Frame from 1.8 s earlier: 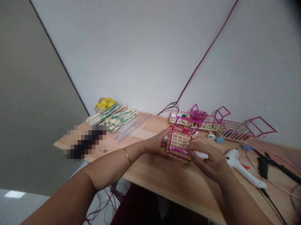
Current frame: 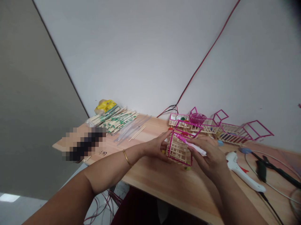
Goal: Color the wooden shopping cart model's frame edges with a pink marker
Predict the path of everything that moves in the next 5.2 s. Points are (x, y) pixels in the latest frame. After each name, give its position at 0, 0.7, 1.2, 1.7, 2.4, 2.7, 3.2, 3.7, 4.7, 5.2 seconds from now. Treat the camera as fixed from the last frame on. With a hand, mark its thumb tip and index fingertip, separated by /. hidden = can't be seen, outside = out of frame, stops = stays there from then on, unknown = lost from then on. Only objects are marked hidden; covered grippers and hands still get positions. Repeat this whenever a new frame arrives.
wooden shopping cart model with pink edges: (180, 149) (179, 147) (179, 148) (180, 148) (180, 148) (179, 147) (177, 144) (176, 143) (172, 142) (170, 141)
pink marker with white barrel: (192, 145) (189, 153) (191, 145) (190, 145) (190, 145) (191, 144) (197, 142) (201, 142) (198, 147) (199, 149)
left hand: (170, 167)/(174, 128) (171, 166)/(175, 129) (172, 168)/(175, 129) (172, 168)/(175, 129) (171, 168)/(175, 129) (172, 167)/(175, 128) (170, 163)/(174, 129) (170, 161)/(171, 126) (169, 161)/(169, 123) (167, 161)/(170, 123)
right hand: (189, 147)/(187, 141) (187, 152)/(184, 148) (188, 145)/(185, 139) (188, 144)/(185, 140) (188, 144)/(185, 140) (189, 144)/(187, 139) (194, 143)/(192, 138) (198, 142)/(196, 139) (196, 145)/(194, 144) (197, 146)/(197, 149)

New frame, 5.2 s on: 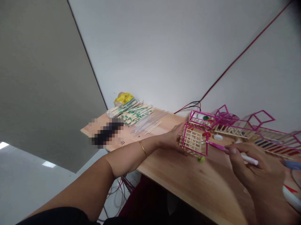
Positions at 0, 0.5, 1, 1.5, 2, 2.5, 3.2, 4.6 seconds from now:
wooden shopping cart model with pink edges: (194, 139) (194, 137) (191, 135) (191, 135) (192, 135) (194, 136) (201, 141) (197, 136)
pink marker with white barrel: (232, 152) (233, 152) (234, 153) (230, 155) (228, 159) (234, 159) (215, 152) (225, 157)
left hand: (189, 159)/(194, 120) (193, 159)/(194, 120) (190, 151)/(190, 119) (187, 153)/(192, 122) (188, 153)/(193, 123) (193, 153)/(194, 125) (200, 162)/(200, 127) (198, 156)/(199, 128)
right hand: (230, 149)/(229, 151) (236, 150)/(227, 146) (228, 149)/(224, 150) (223, 152)/(223, 152) (221, 155)/(222, 161) (226, 153)/(228, 159) (210, 152)/(210, 147) (218, 153)/(217, 151)

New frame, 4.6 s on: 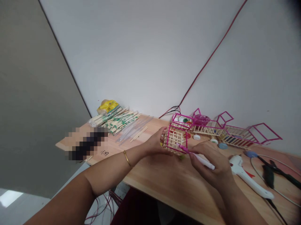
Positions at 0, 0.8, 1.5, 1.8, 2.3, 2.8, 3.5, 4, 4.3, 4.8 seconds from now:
pink marker with white barrel: (197, 157) (204, 151) (205, 156) (206, 154) (207, 149) (204, 152) (200, 155) (202, 154) (197, 158) (201, 158)
left hand: (177, 159)/(178, 132) (173, 156)/(169, 122) (171, 157)/(168, 122) (171, 156)/(167, 122) (172, 158)/(170, 122) (172, 156)/(168, 121) (170, 153)/(166, 121) stops
right hand: (192, 154)/(190, 152) (199, 147)/(197, 147) (200, 151)/(200, 156) (201, 149)/(200, 152) (203, 147)/(201, 146) (200, 149)/(199, 151) (195, 152)/(193, 153) (196, 151)/(195, 150) (192, 155)/(189, 154) (195, 154)/(193, 155)

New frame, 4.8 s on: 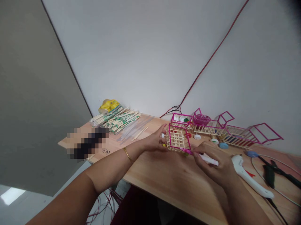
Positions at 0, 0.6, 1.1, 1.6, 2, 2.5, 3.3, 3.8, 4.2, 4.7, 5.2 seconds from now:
wooden shopping cart model with pink edges: (177, 138) (174, 140) (176, 140) (176, 140) (176, 141) (176, 140) (175, 140) (170, 133) stops
pink marker with white barrel: (201, 157) (207, 147) (209, 146) (205, 145) (205, 145) (203, 145) (206, 145) (226, 144) (228, 139) (221, 136) (216, 139)
left hand: (170, 153)/(167, 122) (172, 158)/(171, 123) (172, 161)/(171, 123) (172, 161)/(172, 124) (173, 160)/(172, 125) (173, 160)/(172, 125) (173, 158)/(173, 125) (163, 143)/(161, 119) (173, 152)/(158, 122) (168, 141)/(163, 123) (163, 140)/(163, 121)
right hand: (195, 153)/(194, 154) (201, 147)/(200, 142) (203, 145)/(202, 141) (201, 145)/(198, 141) (200, 144)/(198, 140) (199, 144)/(197, 141) (201, 145)/(199, 141) (223, 142)/(220, 141) (226, 135)/(223, 133) (220, 134)/(215, 133) (216, 135)/(211, 139)

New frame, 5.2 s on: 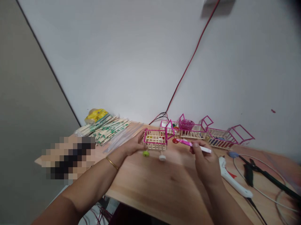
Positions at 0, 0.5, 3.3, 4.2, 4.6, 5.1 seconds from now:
wooden shopping cart model with pink edges: (156, 140) (157, 147) (162, 149) stops
pink marker with white barrel: (195, 146) (197, 149) (202, 154) (194, 152) (196, 152) (213, 150)
left hand: (148, 149)/(149, 129) (143, 148)/(154, 138) (156, 159)/(156, 137) (158, 161)/(159, 140) (157, 160)/(157, 139) (157, 159)/(156, 137)
right hand: (194, 142)/(192, 145) (196, 147)/(194, 148) (195, 152)/(195, 150) (189, 151)/(189, 149) (194, 152)/(194, 150) (210, 148)/(209, 147)

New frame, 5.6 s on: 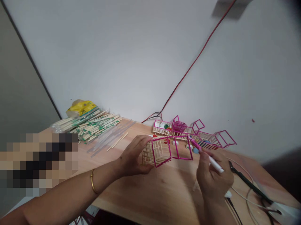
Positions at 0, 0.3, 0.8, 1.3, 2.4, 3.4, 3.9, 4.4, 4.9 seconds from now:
wooden shopping cart model with pink edges: (159, 152) (160, 152) (160, 153) (160, 151) (156, 145) (157, 146) (158, 147) (159, 152) (159, 151)
pink marker with white barrel: (206, 156) (206, 156) (204, 156) (192, 158) (182, 169) (186, 161) (185, 158) (182, 156) (181, 160)
left hand: (151, 163)/(153, 139) (151, 163)/(154, 140) (152, 163)/(154, 140) (152, 164)/(153, 139) (154, 160)/(149, 136) (154, 161)/(151, 138) (155, 162)/(152, 140) (154, 167)/(158, 146) (154, 166)/(158, 147)
right hand: (201, 154)/(201, 152) (200, 153)/(201, 151) (199, 154)/(199, 152) (188, 157)/(188, 156) (178, 164)/(178, 166) (180, 157)/(180, 157) (180, 157)/(180, 155) (178, 156)/(178, 152) (176, 157)/(176, 156)

